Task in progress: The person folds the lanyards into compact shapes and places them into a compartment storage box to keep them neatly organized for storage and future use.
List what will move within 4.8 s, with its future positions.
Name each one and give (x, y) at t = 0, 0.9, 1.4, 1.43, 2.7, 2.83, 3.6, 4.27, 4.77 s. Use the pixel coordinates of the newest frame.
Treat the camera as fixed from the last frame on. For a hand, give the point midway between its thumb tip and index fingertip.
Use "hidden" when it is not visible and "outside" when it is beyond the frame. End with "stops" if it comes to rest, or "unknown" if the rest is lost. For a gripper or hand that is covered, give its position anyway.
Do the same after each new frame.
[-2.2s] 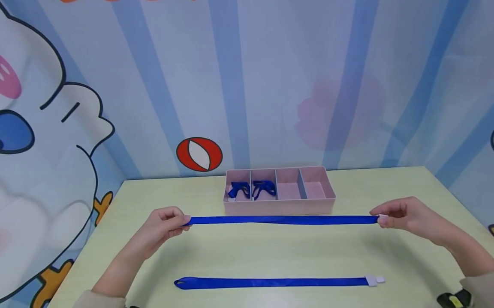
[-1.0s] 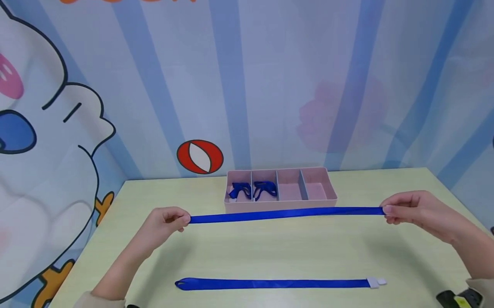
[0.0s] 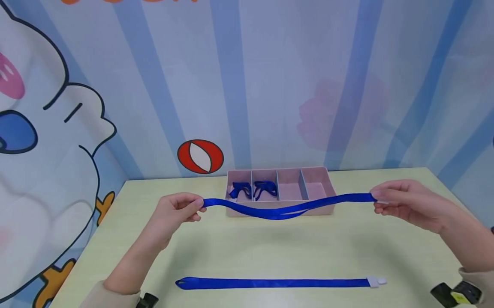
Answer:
blue lanyard with white clip: (287, 212) (288, 238) (294, 227) (295, 226) (301, 225) (300, 225) (294, 214) (296, 216) (296, 200)
left hand: (207, 198) (261, 198) (283, 199) (284, 199) (290, 202) (290, 202) (280, 194) (265, 183) (269, 183)
right hand: (363, 192) (315, 197) (295, 198) (294, 199) (290, 198) (290, 199) (288, 198) (292, 211) (290, 202)

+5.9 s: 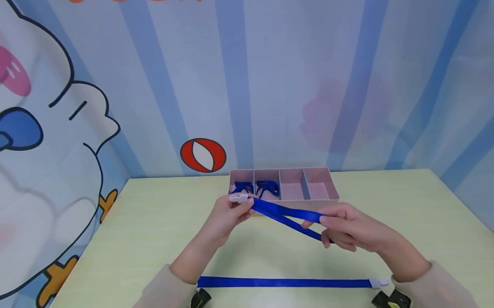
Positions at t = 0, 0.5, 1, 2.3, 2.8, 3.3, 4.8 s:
blue lanyard with white clip: (287, 213) (297, 215) (292, 208) (294, 207) (291, 212) (292, 215) (286, 208)

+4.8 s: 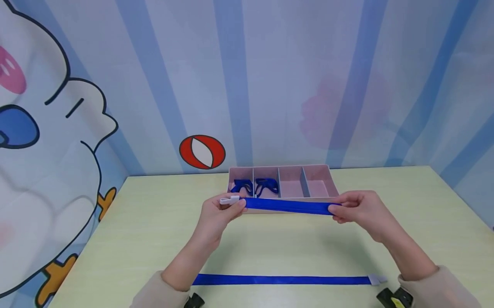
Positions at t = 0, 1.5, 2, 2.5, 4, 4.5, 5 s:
blue lanyard with white clip: (286, 206) (291, 213) (290, 208) (286, 204) (295, 219) stops
left hand: (243, 194) (285, 201) (284, 200) (286, 200) (277, 204) stops
right hand: (322, 201) (290, 201) (291, 201) (288, 201) (303, 221) (305, 226) (308, 226)

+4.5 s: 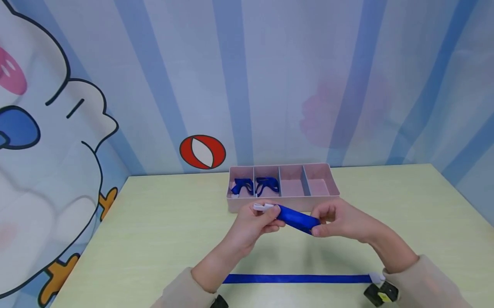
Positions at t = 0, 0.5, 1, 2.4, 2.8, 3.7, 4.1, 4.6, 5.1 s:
blue lanyard with white clip: (296, 219) (296, 219) (294, 208) (292, 208) (292, 208) (294, 210) stops
left hand: (278, 204) (277, 205) (274, 201) (271, 201) (272, 201) (277, 202) (282, 202) (288, 205) (287, 206)
right hand: (305, 225) (308, 225) (303, 209) (304, 200) (306, 201) (307, 204) (304, 205) (294, 207) (292, 206)

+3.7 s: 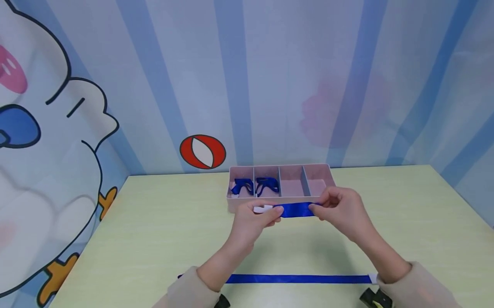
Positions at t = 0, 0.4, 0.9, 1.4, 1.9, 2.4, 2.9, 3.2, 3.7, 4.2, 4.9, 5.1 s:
left hand: (277, 202) (282, 202) (289, 204) (288, 206) (292, 206) (288, 205) (286, 206) (286, 212) (286, 214) (286, 215) (283, 210) (282, 207)
right hand: (307, 204) (304, 205) (295, 207) (292, 206) (291, 205) (294, 198) (297, 204) (296, 206) (296, 207) (297, 208) (312, 188) (322, 180)

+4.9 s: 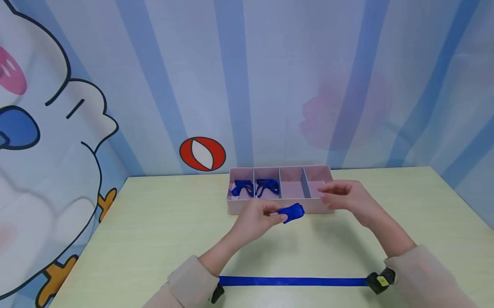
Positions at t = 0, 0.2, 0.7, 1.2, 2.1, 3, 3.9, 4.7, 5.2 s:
blue lanyard with white clip: (292, 212) (290, 209) (290, 205) (291, 196) (293, 183) (301, 185) hidden (297, 189) (293, 188)
left hand: (283, 212) (282, 209) (282, 204) (283, 196) (287, 184) (292, 183) (293, 185) (288, 185) (243, 202)
right hand: (313, 190) (323, 182) (327, 177) (324, 178) (324, 181) (324, 180) (324, 181) (328, 179) (344, 207)

